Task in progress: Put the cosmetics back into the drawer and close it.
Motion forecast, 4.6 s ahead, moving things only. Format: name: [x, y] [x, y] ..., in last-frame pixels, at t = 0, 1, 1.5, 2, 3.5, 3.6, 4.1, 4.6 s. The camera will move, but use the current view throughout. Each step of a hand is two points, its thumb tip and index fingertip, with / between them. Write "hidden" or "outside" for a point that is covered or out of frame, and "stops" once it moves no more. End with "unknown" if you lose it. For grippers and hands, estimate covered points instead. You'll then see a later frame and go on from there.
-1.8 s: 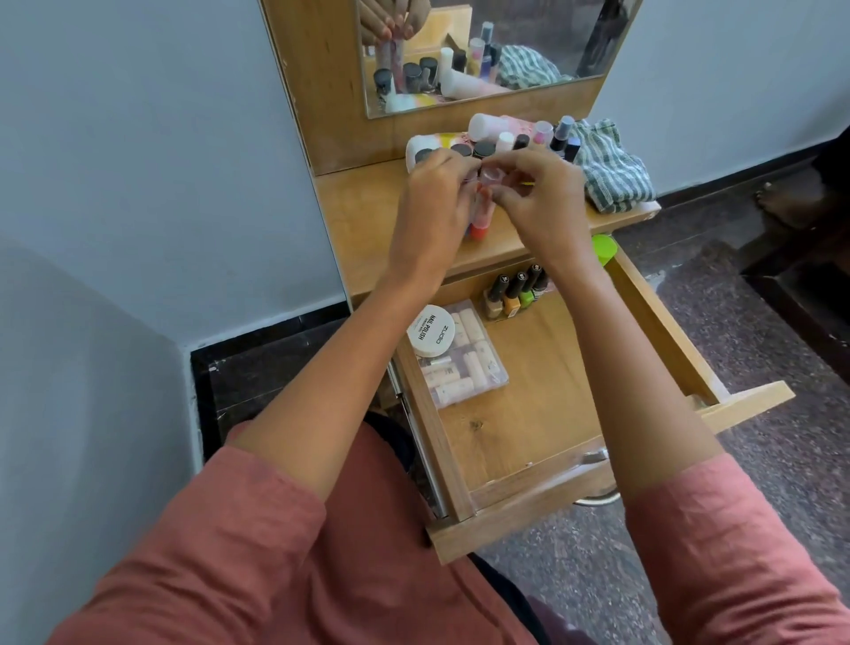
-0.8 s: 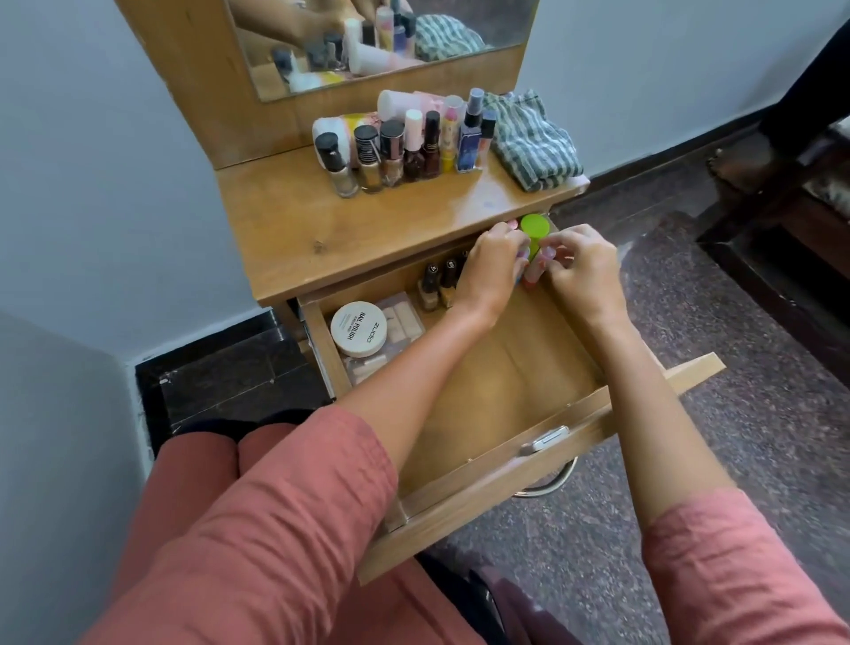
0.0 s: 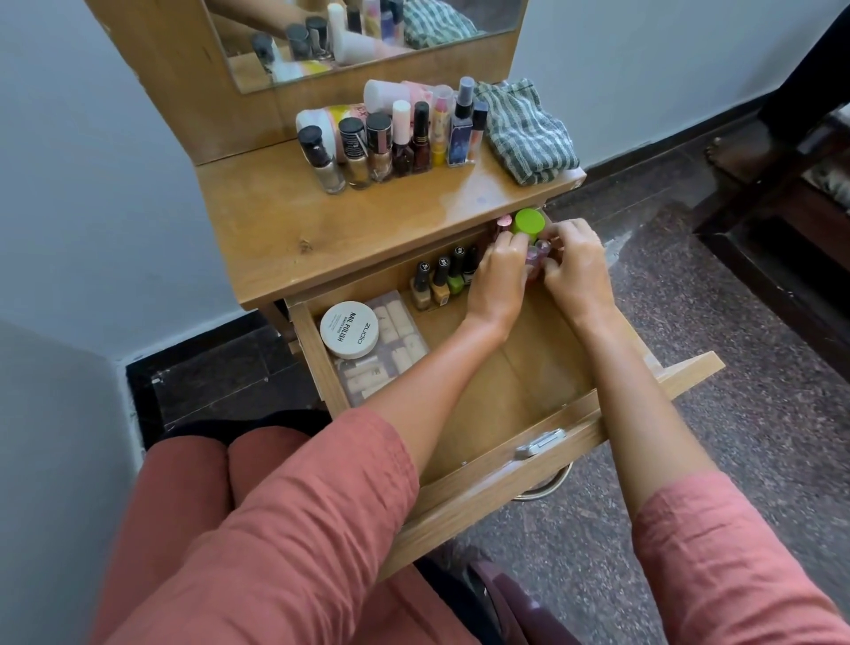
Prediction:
blue spray bottle: [460, 125] [460, 125] [484, 153] [507, 180] [553, 268] [554, 267] [558, 267] [529, 285]
slim peach tube with black cap: [475, 133] [475, 133] [477, 131] [522, 172] hidden hidden hidden [556, 269]
left hand: [529, 264]/[526, 244] [474, 151]/[480, 131] [455, 68]/[471, 70] [504, 126]/[520, 133] [548, 264]/[549, 257] [548, 263]/[550, 255] [548, 264]/[550, 254] [540, 251]/[549, 238]
right hand: [552, 255]/[543, 242] [501, 150]/[490, 138] [491, 122]/[472, 97] [541, 157]/[520, 133] [571, 270]/[558, 263] [569, 269]/[560, 264] [568, 270]/[562, 265] [578, 258]/[564, 250]

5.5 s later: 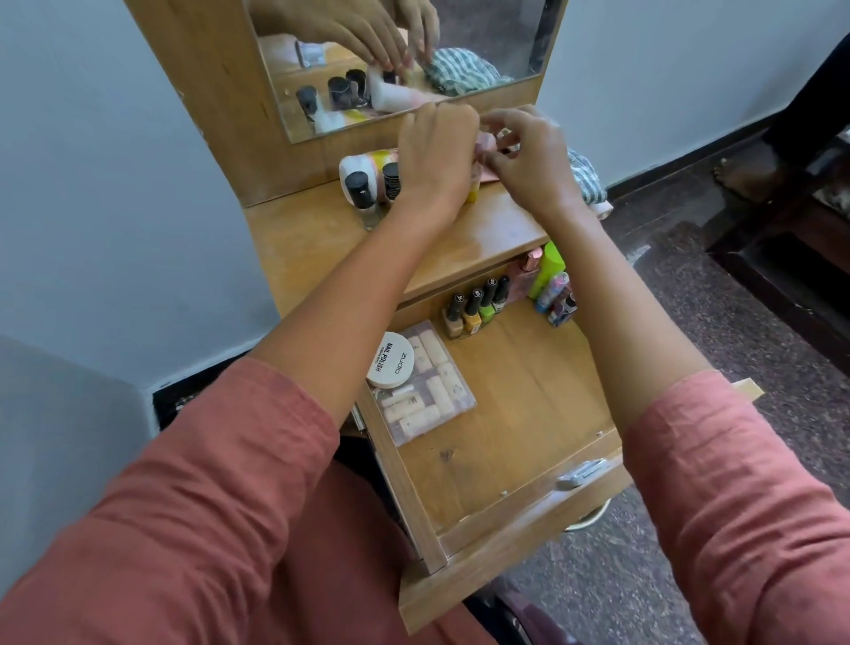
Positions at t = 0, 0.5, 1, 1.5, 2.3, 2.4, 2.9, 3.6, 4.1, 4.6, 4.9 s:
yellow lip balm with pink cap: [478, 170] [501, 167] [543, 246] [538, 299] stops
dark red nail polish with black cap: [473, 192] [483, 199] [522, 271] hidden hidden hidden hidden [516, 310] stops
dark nail polish with white cap: [437, 178] [437, 178] [437, 178] [437, 178] [437, 178] [437, 178] [437, 178] [440, 183] [443, 185] [500, 240] [516, 291]
rose-brown nail polish with dark cap: [418, 188] [418, 188] [418, 188] [418, 188] [418, 188] [418, 188] [418, 188] [427, 180] [433, 174] [483, 244] [499, 298]
left hand: [456, 124]/[460, 117] [483, 130]/[486, 118] [529, 222]/[533, 203] [523, 285]/[531, 273] [528, 286]/[530, 273] [531, 285]/[531, 272] [534, 277]/[533, 269] [419, 158]/[424, 138] [423, 157]/[425, 152] [491, 217]/[483, 208] [509, 276]/[503, 265]
right hand: [480, 147]/[479, 115] [510, 148]/[503, 128] [549, 225]/[545, 201] [545, 291]/[537, 282] [551, 288]/[543, 282] [550, 289]/[541, 281] [562, 281]/[544, 266] [463, 176]/[449, 143] [453, 165]/[441, 152] [503, 219]/[491, 195] [524, 273]/[508, 253]

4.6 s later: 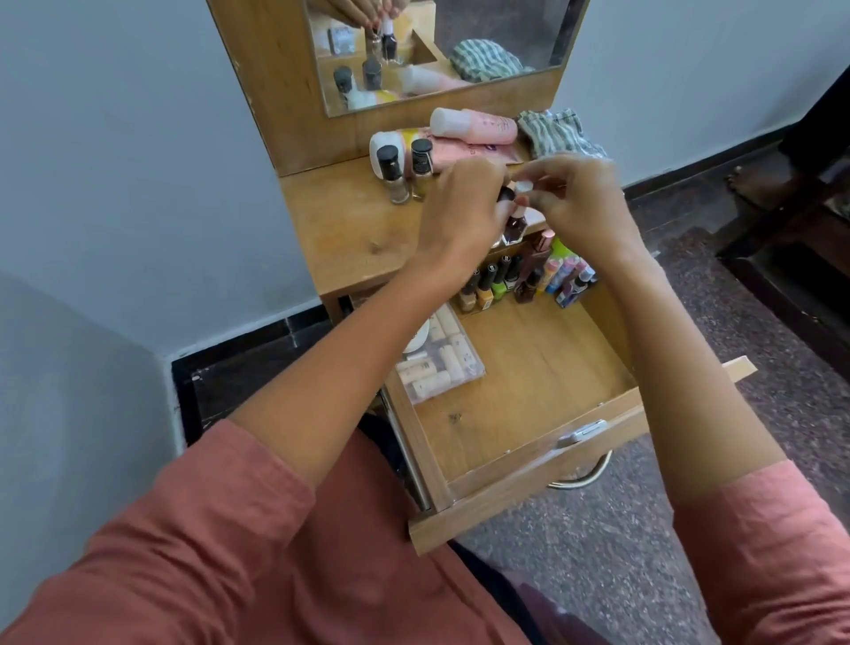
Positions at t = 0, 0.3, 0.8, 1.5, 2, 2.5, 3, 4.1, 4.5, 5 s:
dark nail polish with white cap: [518, 213] [529, 261] [524, 287] stops
rose-brown nail polish with dark cap: [502, 215] [513, 267] [513, 292] [508, 296] stops
gold nail polish with black cap: [422, 168] [422, 168] [422, 168] [422, 168] [422, 168] [420, 168] [439, 178] [501, 299] [498, 302] [491, 302]
silver nail polish with black cap: [393, 176] [393, 176] [393, 176] [393, 176] [393, 176] [396, 172] [414, 183] [480, 307] stops
left hand: [511, 189]/[503, 182] [524, 247]/[519, 238] [518, 294]/[514, 280] [510, 293]/[510, 284] [488, 222]/[497, 203] [388, 157]/[384, 129] [422, 170]/[416, 150] [485, 312]/[483, 292] [481, 311]/[478, 291] [475, 315]/[473, 281]
right hand: [521, 193]/[511, 171] [538, 246]/[523, 227] [530, 282]/[519, 270] [532, 285]/[521, 267] [502, 213]/[497, 201] [417, 165]/[406, 126] [434, 174]/[424, 144] [504, 307]/[488, 288] [497, 307]/[486, 287] [499, 309]/[487, 281]

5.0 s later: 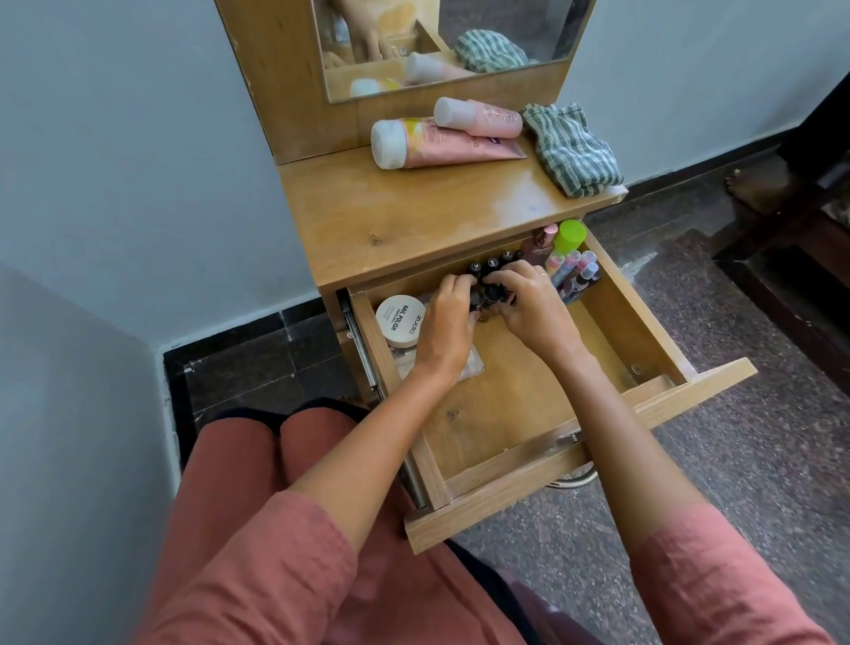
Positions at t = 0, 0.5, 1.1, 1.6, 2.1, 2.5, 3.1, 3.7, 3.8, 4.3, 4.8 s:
pink lotion tube with white cap: [445, 145] [445, 145] [436, 143] [439, 154] [489, 230] [542, 339] [561, 392] [573, 384] [572, 383] [562, 390] [562, 390]
small pink bottle with white cap: [478, 118] [478, 118] [474, 117] [479, 136] [528, 189] [554, 268] [577, 310] [578, 303] [573, 305] [545, 334] [551, 334]
left hand: [475, 311]/[473, 276] [469, 216]/[468, 191] [404, 161]/[373, 114] [405, 173]/[377, 131] [440, 251]/[409, 197] [496, 363]/[474, 321] [518, 413]/[503, 384] [529, 417]/[525, 366] [530, 418]/[526, 367] [528, 326]/[511, 316] [524, 337]/[517, 331]
right hand: [499, 305]/[488, 277] [502, 199]/[494, 182] [490, 130]/[467, 94] [496, 146]/[470, 118] [547, 212]/[511, 171] [568, 303]/[537, 248] [586, 344]/[564, 290] [586, 329]/[565, 283] [581, 330]/[560, 285] [551, 353]/[532, 312] [576, 350]/[561, 314]

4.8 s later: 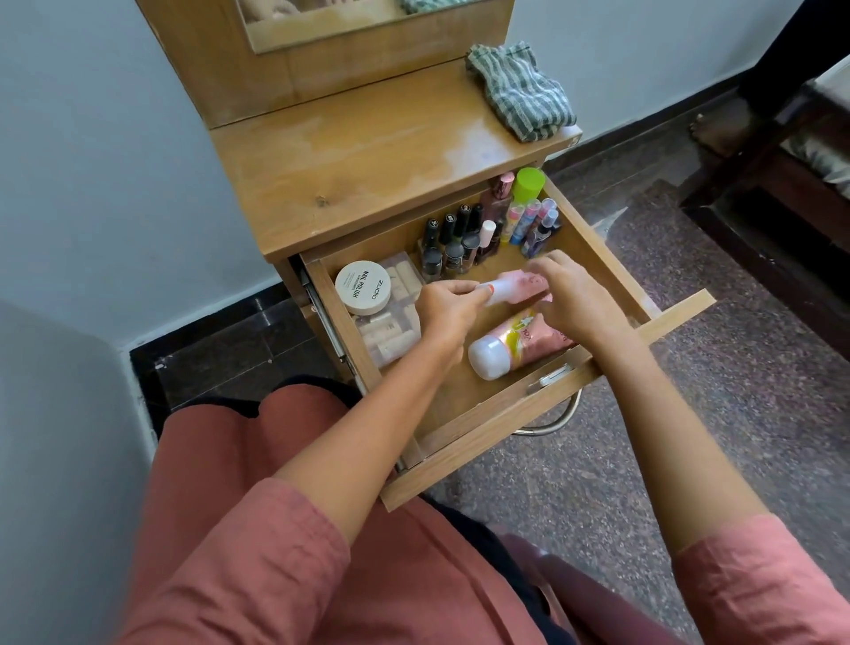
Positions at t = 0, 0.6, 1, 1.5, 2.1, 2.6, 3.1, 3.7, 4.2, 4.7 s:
small pink bottle with white cap: [517, 287] [532, 285] [534, 285] [531, 280] [531, 280] [531, 280] [531, 280] [531, 280] hidden hidden
wooden drawer with metal handle: [482, 327] [482, 327] [482, 327] [482, 327] [482, 327] [482, 327] [488, 324] [446, 259] [434, 227] [428, 223]
left hand: [488, 291]/[481, 287] [501, 304]/[497, 299] [504, 300]/[497, 292] [513, 300]/[509, 291] [571, 405]/[585, 392] [538, 447]/[537, 450] [524, 424]/[518, 424] [467, 332]/[464, 336] [425, 265]/[422, 268] [412, 251]/[409, 252]
right hand: [541, 300]/[525, 265] [526, 312]/[527, 315] [526, 312]/[525, 313] [537, 297]/[529, 289] [613, 356]/[605, 336] [579, 405]/[579, 399] [564, 390]/[570, 394] [505, 305]/[509, 309] [461, 243]/[466, 246] [451, 230]/[452, 233]

